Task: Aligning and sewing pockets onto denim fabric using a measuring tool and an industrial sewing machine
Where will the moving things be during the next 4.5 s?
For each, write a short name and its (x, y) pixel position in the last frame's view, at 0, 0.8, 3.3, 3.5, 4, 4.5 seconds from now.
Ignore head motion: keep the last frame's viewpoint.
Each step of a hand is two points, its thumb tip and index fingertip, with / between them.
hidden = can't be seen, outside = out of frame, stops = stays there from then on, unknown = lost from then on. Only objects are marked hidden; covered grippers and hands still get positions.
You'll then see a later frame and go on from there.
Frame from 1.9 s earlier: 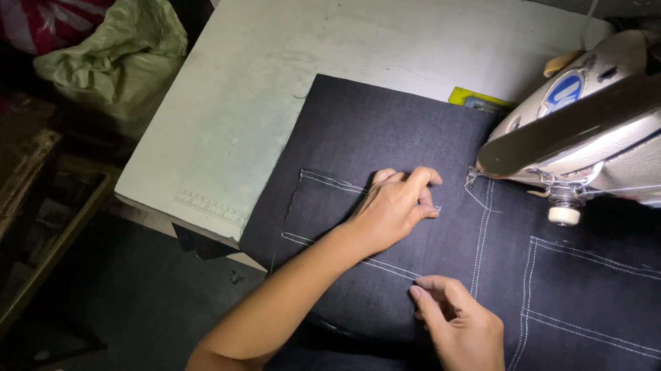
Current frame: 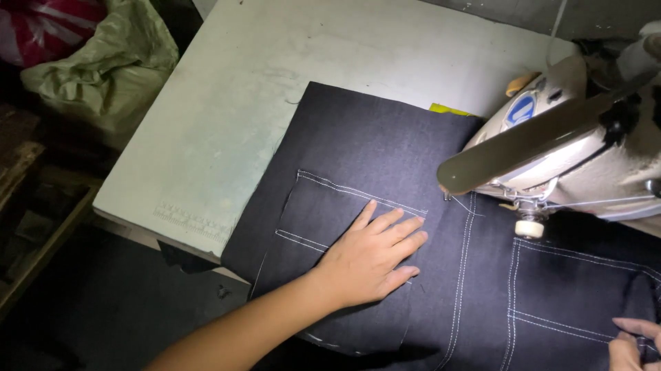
dark denim trouser panel: (449, 247) (463, 239) (463, 240) (455, 244) (456, 251) (452, 251)
denim pocket piece with white stitching: (341, 258) (360, 251) (362, 241) (361, 237) (358, 239) (365, 234)
left hand: (417, 275)/(423, 239) (435, 259)/(431, 225) (434, 242)/(425, 217) (430, 243)/(431, 210) (401, 262)/(428, 248) (252, 259)/(260, 257)
right hand: (622, 348)/(614, 323) outside/(648, 317) (651, 343)/(637, 329) (638, 334)/(636, 323) (409, 298)/(434, 287) (415, 313)/(416, 297)

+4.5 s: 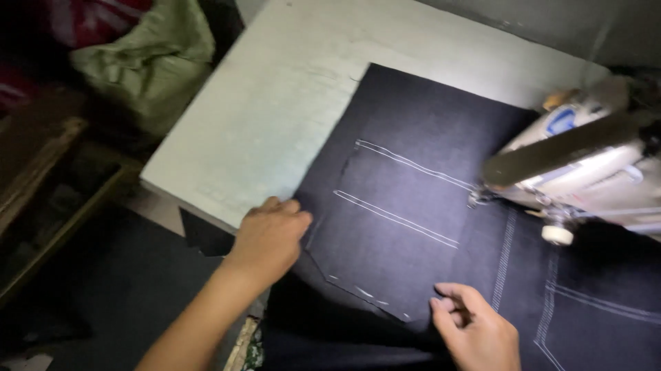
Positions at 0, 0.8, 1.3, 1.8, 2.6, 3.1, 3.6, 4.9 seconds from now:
dark denim trouser panel: (480, 247) (475, 253) (480, 247) (485, 230) (488, 230) (483, 242) stops
denim pocket piece with white stitching: (393, 227) (389, 226) (391, 224) (390, 224) (391, 224) (386, 224) (395, 206) (397, 203)
left hand: (286, 237)/(295, 236) (417, 267)/(433, 274) (418, 240)/(436, 243) (427, 228)/(451, 207) (436, 241)/(458, 216) (420, 260)/(447, 253) (422, 236)/(454, 233) (412, 250)/(444, 247)
right hand: (436, 305)/(438, 290) outside outside/(655, 364) (446, 258)/(466, 239) (449, 253)/(460, 240) unknown

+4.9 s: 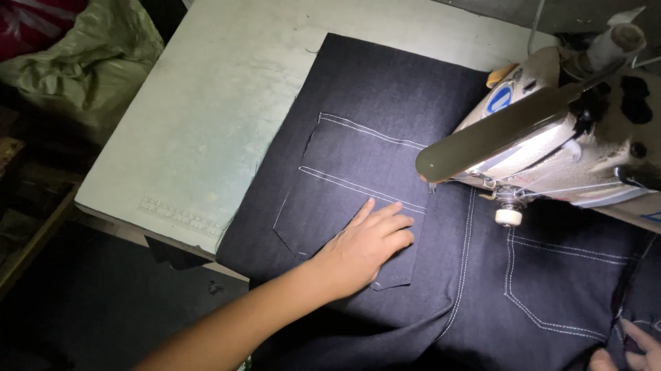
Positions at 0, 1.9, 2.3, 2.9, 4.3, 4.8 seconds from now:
dark denim trouser panel: (444, 227) (445, 217) (444, 218) (445, 217) (443, 214) (447, 227)
denim pocket piece with white stitching: (356, 201) (363, 181) (364, 178) stops
left hand: (377, 248)/(407, 242) (399, 208)/(423, 205) (395, 223)/(415, 225) (386, 243)/(409, 237) (378, 254)/(380, 257) (392, 250)/(408, 248)

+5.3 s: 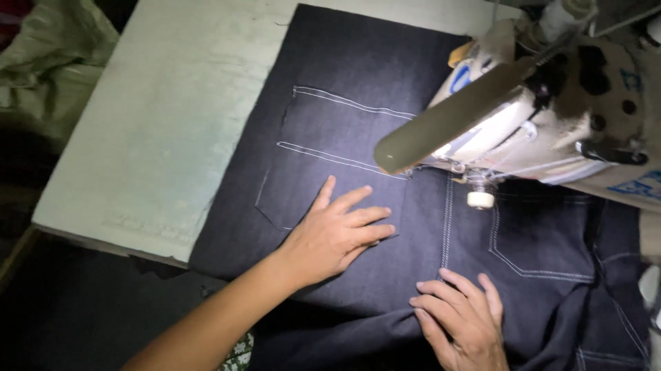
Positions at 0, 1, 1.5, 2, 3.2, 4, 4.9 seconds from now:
dark denim trouser panel: (423, 211) (410, 196) (411, 196) (408, 193) (392, 171) (392, 177) (391, 178)
denim pocket piece with white stitching: (341, 167) (355, 110) (363, 110) (362, 110) (320, 184) (314, 180) (318, 178)
left hand: (373, 242)/(392, 232) (384, 174)/(398, 171) (389, 119)/(387, 121) (361, 84)/(369, 64) (355, 120)/(359, 90) (371, 192)/(390, 187) (388, 227)/(373, 221)
right hand: (419, 312)/(414, 304) (437, 251)/(426, 236) unknown

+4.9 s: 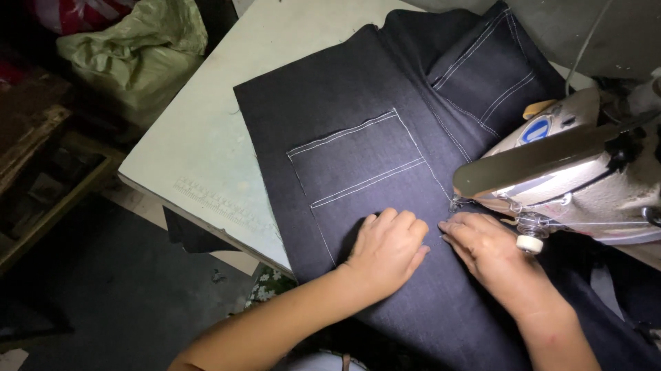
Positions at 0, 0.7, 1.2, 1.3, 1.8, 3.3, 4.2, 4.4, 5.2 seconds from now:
dark denim trouser panel: (439, 206) (444, 209) (444, 206) (444, 206) (446, 198) (437, 199) (447, 180) (449, 177) (438, 169)
denim pocket piece with white stitching: (370, 191) (367, 189) (368, 190) (370, 184) (373, 174) (368, 185) (369, 222) (368, 220) (379, 202)
left hand: (426, 251)/(414, 242) (424, 238)/(420, 239) (424, 245)/(439, 227) (423, 241)/(437, 226) (424, 228)/(438, 213) (405, 162)/(409, 131) (426, 254)/(448, 235) (425, 254)/(442, 234) (378, 195)/(384, 159)
right hand: (448, 240)/(442, 227) (452, 240)/(448, 232) (490, 268)/(478, 240) (488, 265)/(477, 239) (488, 251)/(477, 229) (620, 338)/(638, 329) (435, 269)/(437, 264) (435, 279)/(431, 271) (439, 255)/(436, 246)

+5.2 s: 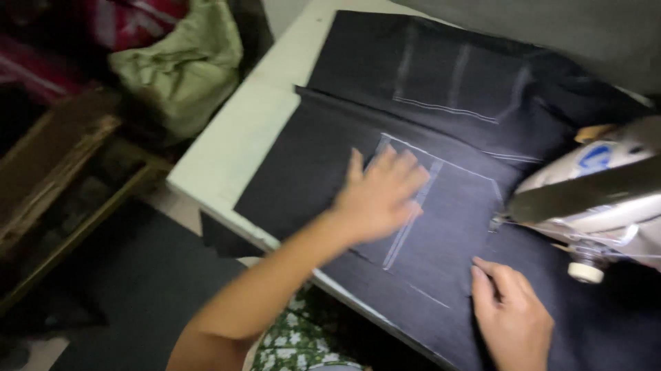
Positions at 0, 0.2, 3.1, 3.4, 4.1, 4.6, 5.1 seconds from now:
dark denim trouser panel: (480, 185) (484, 184) (442, 149) (445, 154) (487, 192) stops
left hand: (417, 209)/(424, 173) (324, 141)/(320, 111) (380, 161)/(396, 152) (400, 195)/(405, 163) (452, 241)/(463, 204) (463, 267)/(485, 237) (467, 268)/(493, 243)

